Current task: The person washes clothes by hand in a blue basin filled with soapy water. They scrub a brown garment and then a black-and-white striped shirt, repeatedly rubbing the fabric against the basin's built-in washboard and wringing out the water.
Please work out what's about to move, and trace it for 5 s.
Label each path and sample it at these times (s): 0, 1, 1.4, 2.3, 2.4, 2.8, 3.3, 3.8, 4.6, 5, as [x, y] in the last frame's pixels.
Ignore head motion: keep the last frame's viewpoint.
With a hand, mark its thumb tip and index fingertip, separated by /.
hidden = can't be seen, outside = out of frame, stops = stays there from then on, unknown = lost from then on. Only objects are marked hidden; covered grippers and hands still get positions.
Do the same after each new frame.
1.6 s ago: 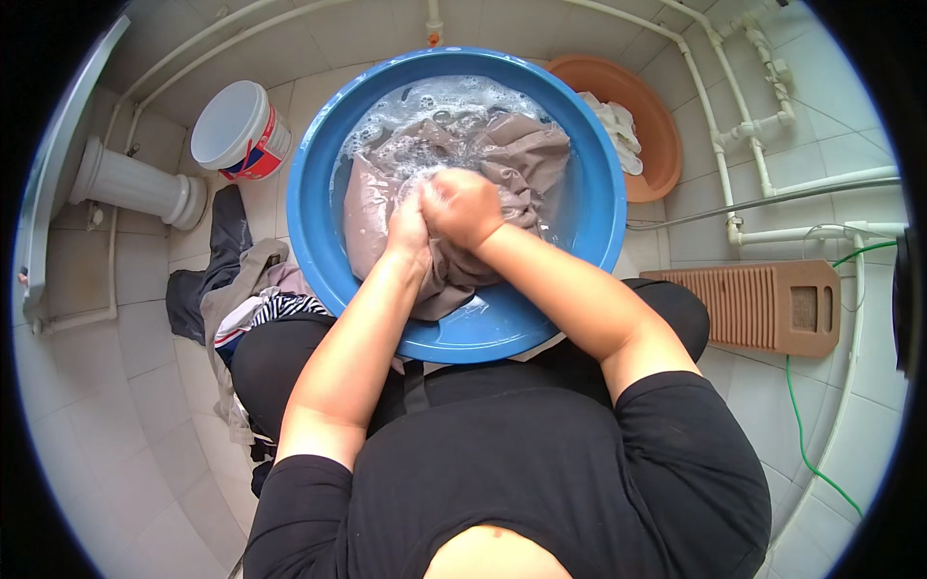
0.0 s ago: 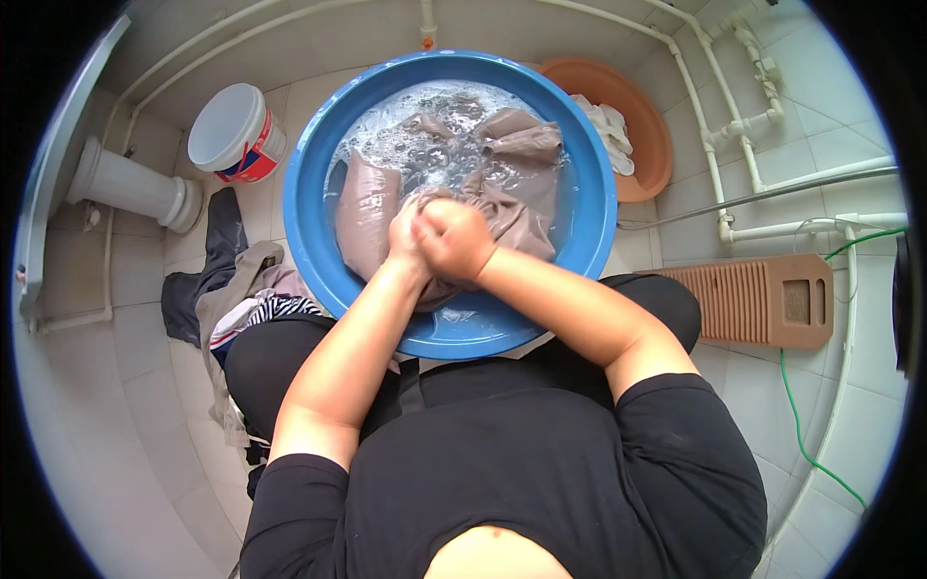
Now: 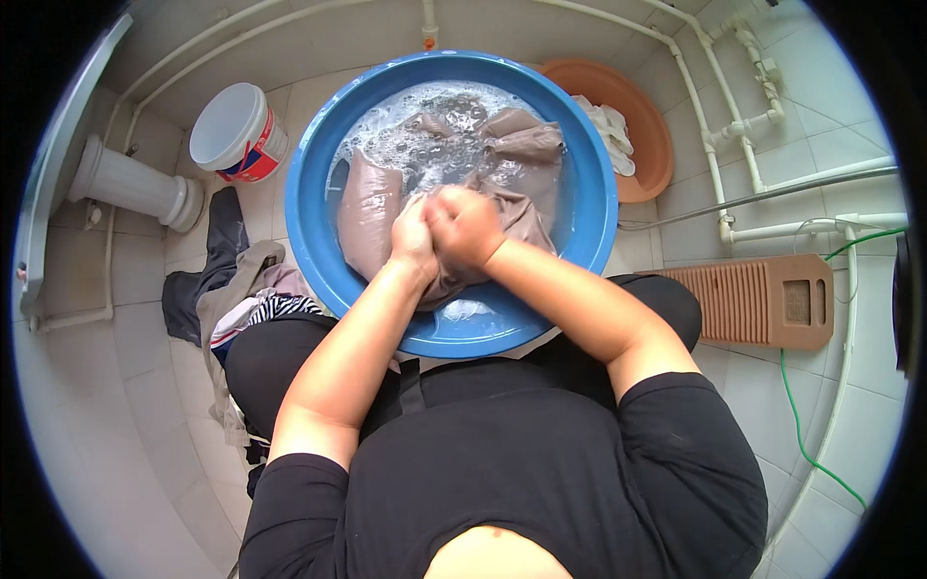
brown garment: [452, 200] [454, 152] [336, 102] [447, 177] [437, 169] [407, 160] [397, 158] [412, 143] [427, 94] [459, 138]
left hand: [432, 198]/[447, 193] [455, 255]/[395, 181] [475, 180]/[444, 140] [397, 198]/[420, 167] [414, 208]/[448, 183] [406, 207]/[430, 181] [401, 194]/[412, 180] [333, 140]/[336, 131] [303, 102]/[346, 59] [373, 166]/[406, 153]
right hand: [431, 209]/[443, 207] outside unknown

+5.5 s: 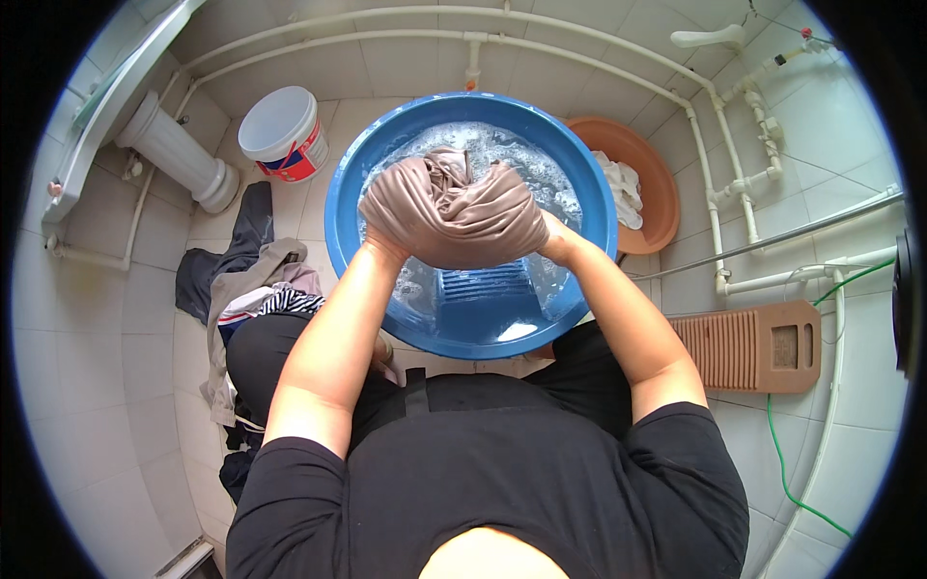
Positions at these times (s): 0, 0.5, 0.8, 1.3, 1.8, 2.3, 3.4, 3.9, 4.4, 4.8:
brown garment: [453, 214] [465, 241] [465, 234] [461, 240] [457, 242] [473, 254] [485, 251] [457, 255] [654, 180] [654, 190]
left hand: [450, 200]/[435, 178] [441, 185]/[455, 192] [423, 199]/[451, 193] [451, 204]/[475, 203] [477, 231]/[489, 238] [482, 254]/[479, 257] [486, 251]/[476, 258] [458, 221]/[470, 228] [456, 210]/[467, 199] [440, 227]/[448, 218]
right hand: [500, 228]/[492, 201] [521, 185]/[480, 204] [511, 191]/[512, 198] [490, 211]/[503, 215] [463, 269]/[479, 270] [462, 303]/[470, 297] [456, 299]/[463, 288] [495, 296]/[499, 247] [701, 225]/[693, 198] [668, 188]/[673, 183]

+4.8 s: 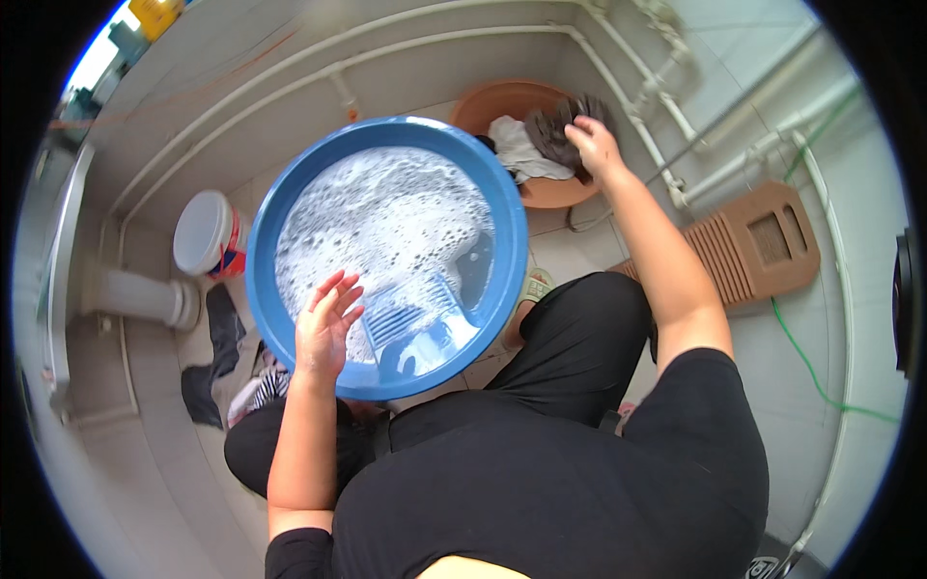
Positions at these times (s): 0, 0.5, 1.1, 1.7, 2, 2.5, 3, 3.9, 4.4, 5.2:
black-and-white striped shirt: [269, 386] [269, 386] [278, 416] [249, 419] [177, 424] [108, 334] [336, 223] [401, 217] [414, 226] [381, 290]
left hand: [331, 289]/[341, 273] [245, 326]/[253, 305] [293, 437]/[272, 442] [224, 450]/[224, 446] [130, 428]/[121, 411] unknown
right hand: [565, 127]/[573, 119] [316, 291]/[306, 274] [320, 314]/[317, 306] [347, 316]/[347, 310] [339, 311]/[340, 308] [256, 328]/[255, 248] [381, 134]/[366, 140] [405, 235]/[398, 206] [411, 211]/[420, 190] [371, 347]/[383, 329]

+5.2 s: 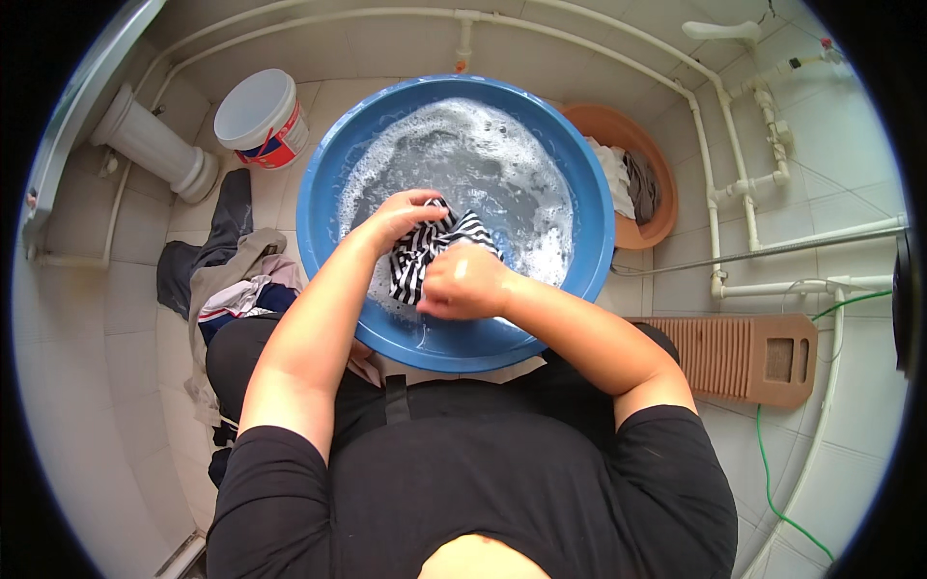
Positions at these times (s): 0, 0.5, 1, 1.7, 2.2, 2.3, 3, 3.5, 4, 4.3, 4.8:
black-and-white striped shirt: [435, 249] [445, 262] [437, 221] [449, 200] [458, 235] [462, 229] [445, 232] [451, 224] [442, 232] [421, 239] [435, 242]
left hand: [445, 212]/[442, 200] [446, 257]/[444, 234] [435, 180]/[411, 185] [429, 203]/[425, 174] [410, 271]/[414, 254] [404, 287]/[403, 267] [441, 227]/[422, 197] [438, 238]/[434, 194] [406, 207]/[426, 197] [380, 204]/[392, 197] [447, 222]/[442, 208]
right hand: [427, 307]/[448, 294] [460, 265]/[468, 242] [450, 183]/[457, 192] [473, 188]/[488, 186] [511, 203]/[520, 203] [539, 168]/[542, 171] [470, 197]/[486, 176] [472, 159]/[467, 154] [512, 190]/[510, 197] [466, 217]/[467, 212] [453, 233]/[459, 241]

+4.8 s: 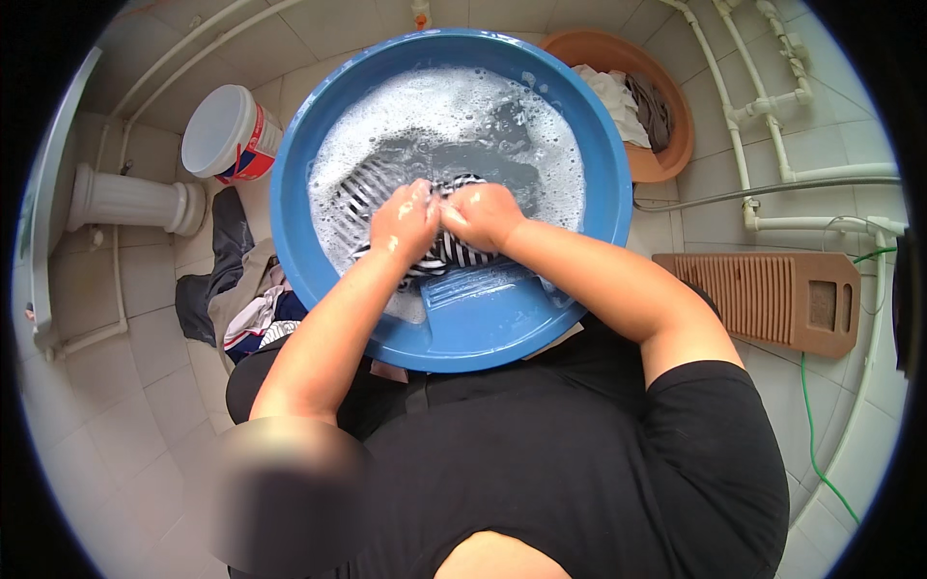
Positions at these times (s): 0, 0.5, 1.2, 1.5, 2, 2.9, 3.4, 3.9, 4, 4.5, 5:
black-and-white striped shirt: [427, 224] [428, 220] [429, 214] [426, 211] [426, 231] [457, 196] [439, 203] [445, 193] [439, 201] [468, 242] [472, 236]
left hand: [436, 200]/[428, 184] [427, 191]/[394, 169] [431, 180]/[420, 178] [412, 171]/[402, 173] [461, 258]/[449, 223] [399, 210]/[362, 192] [390, 186]/[389, 187] [398, 165]/[385, 170] [382, 159]/[378, 161] [459, 226]/[464, 235] [448, 204]/[444, 204]
right hand: [444, 211]/[454, 217] [440, 195]/[451, 186] [443, 182]/[455, 180] [442, 172]/[459, 161] [471, 258]/[474, 229] [524, 163]/[540, 147] [417, 193]/[423, 150] [436, 151]/[451, 134] [421, 155]/[428, 153] [454, 210]/[456, 179] [459, 212]/[474, 211]

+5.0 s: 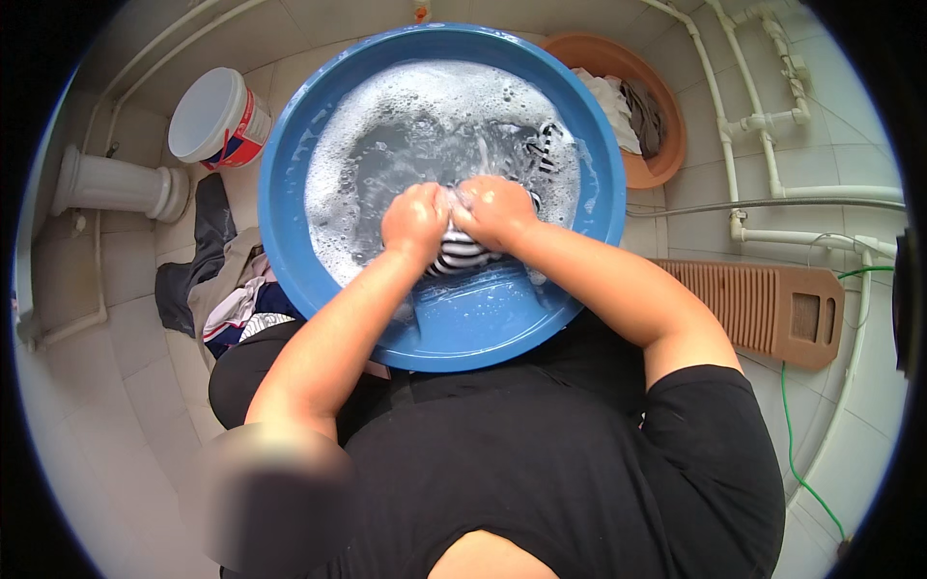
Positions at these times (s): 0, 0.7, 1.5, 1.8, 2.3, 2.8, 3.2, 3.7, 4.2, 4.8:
black-and-white striped shirt: [466, 232] [483, 226] [471, 207] [415, 195] [421, 190] [448, 194] [413, 212] [400, 183] [405, 224] [417, 194]
left hand: [445, 198]/[440, 197] [459, 250]/[450, 237] [429, 225]/[417, 200] [352, 192]/[316, 180] [412, 203]/[371, 183] [420, 209]/[412, 176] [439, 228]/[423, 211] [416, 169]/[409, 161] [451, 253]/[445, 224] [406, 170]/[385, 170]
right hand: [455, 207]/[470, 206] [467, 271]/[478, 255] [520, 155]/[517, 145] [517, 179]/[511, 142] [488, 183]/[497, 159] [480, 149]/[454, 174] [477, 228]/[486, 185] [449, 165]/[463, 163] [466, 258]/[474, 250] [466, 193]/[464, 169]

